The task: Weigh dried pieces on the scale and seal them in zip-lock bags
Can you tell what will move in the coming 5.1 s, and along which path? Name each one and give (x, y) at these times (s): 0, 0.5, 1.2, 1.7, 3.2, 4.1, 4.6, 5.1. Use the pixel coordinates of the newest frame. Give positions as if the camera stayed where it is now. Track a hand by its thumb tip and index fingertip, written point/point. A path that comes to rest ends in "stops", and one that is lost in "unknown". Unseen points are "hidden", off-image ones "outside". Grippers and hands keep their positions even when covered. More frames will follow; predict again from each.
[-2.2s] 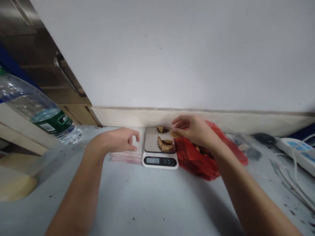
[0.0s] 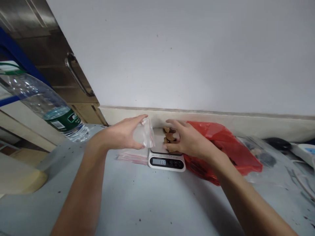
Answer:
clear zip-lock bag: (143, 135) (145, 141) (149, 144) (154, 140) (151, 140) (142, 130) (158, 138) (173, 142)
bunch of dried brown pieces: (170, 139) (171, 138) (171, 139) (169, 133) (164, 135) (137, 141) (149, 150) (171, 152)
left hand: (143, 146)/(145, 116) (146, 152)/(151, 130) (153, 157)/(155, 141) (167, 152)/(164, 134) (162, 149)/(166, 129) (157, 131)/(151, 102) (167, 146)/(167, 117) (172, 138)/(177, 125)
right hand: (164, 145)/(164, 127) (168, 146)/(165, 135) (173, 145)/(169, 140) (161, 135)/(164, 134) (170, 132)/(170, 131) (169, 143)/(166, 145) (173, 127)/(165, 118) (174, 129)/(190, 130)

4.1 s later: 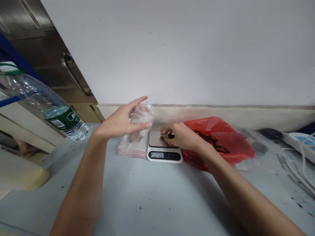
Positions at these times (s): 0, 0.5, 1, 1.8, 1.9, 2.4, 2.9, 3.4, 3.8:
clear zip-lock bag: (139, 125) (154, 130) (169, 133) (171, 128) (172, 129) (172, 140) (170, 136) (169, 133) (192, 133)
bunch of dried brown pieces: (135, 136) (147, 143) (168, 143) (169, 140) (171, 139) (171, 149) (166, 144) (164, 142) (180, 141)
left hand: (153, 124)/(147, 98) (163, 137)/(163, 112) (167, 129)/(172, 118) (166, 116)/(162, 117) (166, 114)/(163, 119) (171, 120)/(171, 130) (164, 116)/(157, 128) (160, 115)/(154, 126) (202, 111)/(196, 119)
right hand: (166, 137)/(163, 139) (167, 118)/(159, 111) (168, 121)/(183, 121) (174, 117)/(193, 118) (175, 120)/(191, 119) (171, 122)/(176, 128) (177, 122)/(180, 126) (192, 120)/(192, 124) (190, 134)/(186, 136)

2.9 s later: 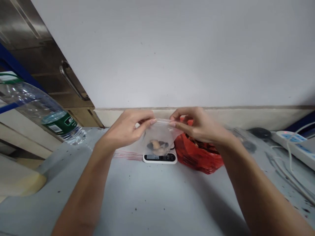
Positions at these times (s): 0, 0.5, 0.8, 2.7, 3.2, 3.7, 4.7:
clear zip-lock bag: (160, 137) (160, 135) (179, 133) (257, 142) stops
bunch of dried brown pieces: (157, 145) (157, 143) (170, 141) hidden hidden hidden hidden
left hand: (155, 119)/(150, 130) (152, 118)/(146, 128) (187, 114)/(183, 121) (193, 159)/(194, 156) (183, 147)/(187, 142) (182, 148)/(185, 143) (178, 147)/(182, 144)
right hand: (167, 124)/(171, 128) (183, 122)/(183, 126) (180, 135)/(177, 137) (191, 150)/(179, 133) (193, 150)/(187, 132) (199, 145)/(188, 139) (209, 138)/(200, 137)

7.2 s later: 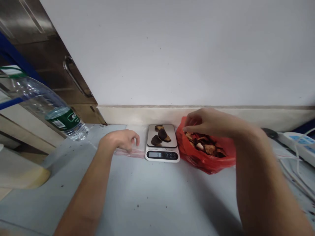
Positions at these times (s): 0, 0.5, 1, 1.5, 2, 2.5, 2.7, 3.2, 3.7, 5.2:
clear zip-lock bag: (134, 146) (134, 146) (134, 146) (134, 146) (134, 146) (135, 139) (137, 134) (152, 130) (137, 129) (140, 138)
small brown dried piece: hidden hidden hidden (197, 123) (165, 129) (169, 132) (169, 132) (169, 132) (169, 132) hidden
left hand: (128, 153)/(135, 148) (125, 149)/(134, 148) (129, 151)/(137, 150) (128, 151)/(137, 150) (126, 149)/(136, 149) (133, 133)/(138, 135) (143, 125)/(142, 119) (162, 152)/(161, 108) (141, 138)/(140, 117) (142, 149)/(148, 130)
right hand: (188, 132)/(188, 133) (192, 137)/(189, 139) (187, 142)/(191, 140) (199, 129)/(194, 128) (165, 129)/(165, 127) (172, 124)/(167, 124) (152, 124)/(147, 127) (150, 125)/(160, 127) (165, 122)/(163, 121) (196, 128)/(194, 126)

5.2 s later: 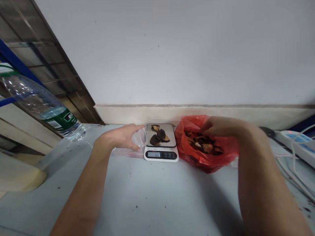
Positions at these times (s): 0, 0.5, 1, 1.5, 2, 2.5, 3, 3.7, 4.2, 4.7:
dark dried slice: hidden hidden hidden (199, 124) (167, 123) (161, 133) (161, 133) hidden hidden hidden
left hand: (140, 149)/(147, 130) (144, 150)/(149, 130) stops

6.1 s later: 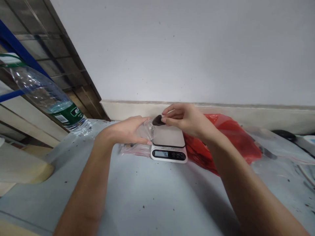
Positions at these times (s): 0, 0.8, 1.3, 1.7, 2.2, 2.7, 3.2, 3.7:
clear zip-lock bag: (144, 132) (190, 135) (183, 128) (176, 130) (178, 139) (170, 131) (153, 123) (218, 137)
bunch of dried dark brown pieces: (157, 121) (189, 145) (183, 141) (176, 140) (181, 147) (169, 140) (153, 132) (213, 150)
left hand: (151, 142)/(153, 120) (176, 119)/(171, 121) (176, 125)/(174, 111) (175, 111)/(170, 119) (179, 118)/(176, 128) (161, 113)/(154, 122) (143, 98)/(139, 107) (242, 111)/(243, 117)
right hand: (162, 120)/(161, 119) (195, 117)/(204, 118) (196, 111)/(204, 111) (185, 119)/(186, 119) (175, 121)/(182, 129) (186, 117)/(188, 122) (214, 113)/(216, 117) (220, 128)/(203, 133)

